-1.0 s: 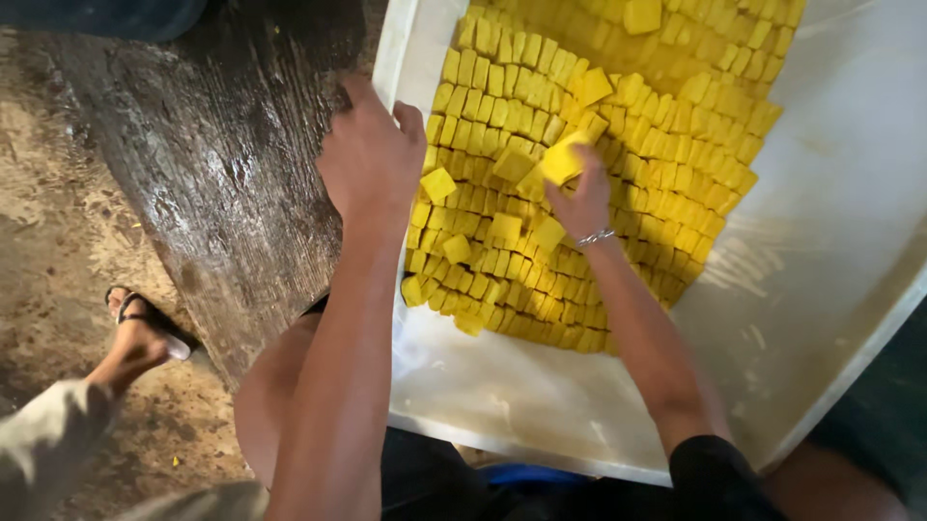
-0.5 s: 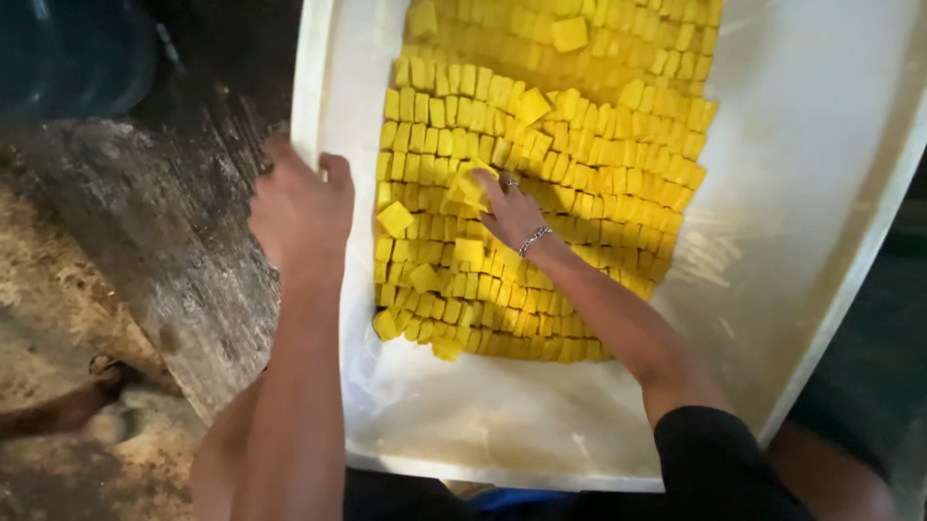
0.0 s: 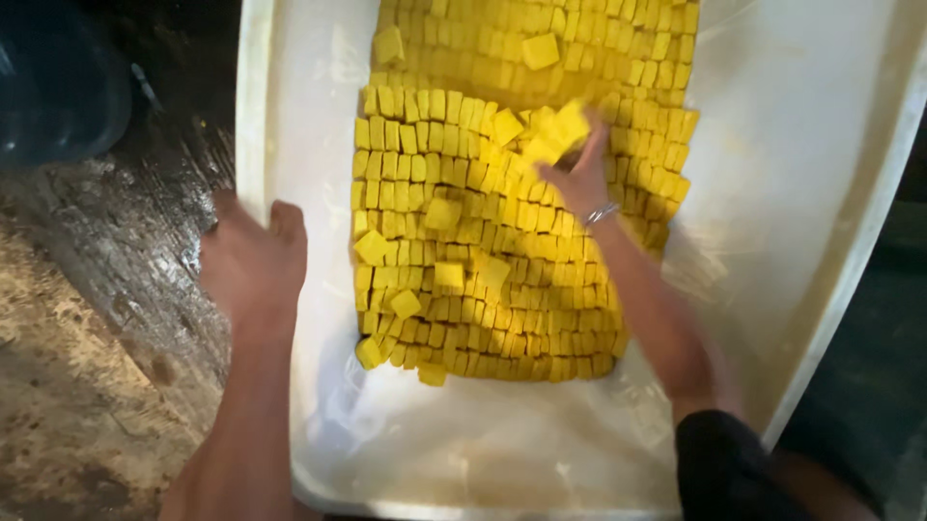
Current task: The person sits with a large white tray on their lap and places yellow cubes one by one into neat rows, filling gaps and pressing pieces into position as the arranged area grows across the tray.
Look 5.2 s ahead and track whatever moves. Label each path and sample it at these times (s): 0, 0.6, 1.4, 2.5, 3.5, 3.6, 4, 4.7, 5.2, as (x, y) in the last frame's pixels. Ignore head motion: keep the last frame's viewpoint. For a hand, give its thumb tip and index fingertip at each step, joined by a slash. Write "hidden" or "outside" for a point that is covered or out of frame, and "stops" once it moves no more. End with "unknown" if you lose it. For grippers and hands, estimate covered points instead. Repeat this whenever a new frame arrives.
small bunch of yellow cubes: (558, 132) (554, 106) hidden hidden hidden hidden hidden hidden hidden
yellow cube: (505, 127) (505, 127) (505, 127) (512, 161) (467, 138) (488, 83) (492, 85) hidden hidden
yellow cube: (442, 214) (442, 214) (442, 214) (442, 214) (458, 157) (479, 104) (493, 94) hidden hidden
left hand: (278, 207)/(235, 204) (272, 216)/(231, 221) (278, 219)/(247, 227) (289, 198)/(257, 199) (293, 200)/(260, 197) (292, 204)/(262, 205) (292, 210)/(265, 216) (311, 212)/(275, 216) (301, 188)/(261, 179)
right hand: (535, 166)/(577, 109) (585, 126)/(548, 97) (547, 69)/(534, 48) (527, 172)/(526, 141) (462, 173)/(486, 116) (489, 130)/(499, 67) (527, 113)/(493, 80) (411, 60)/(406, 39) (507, 266)/(512, 251)

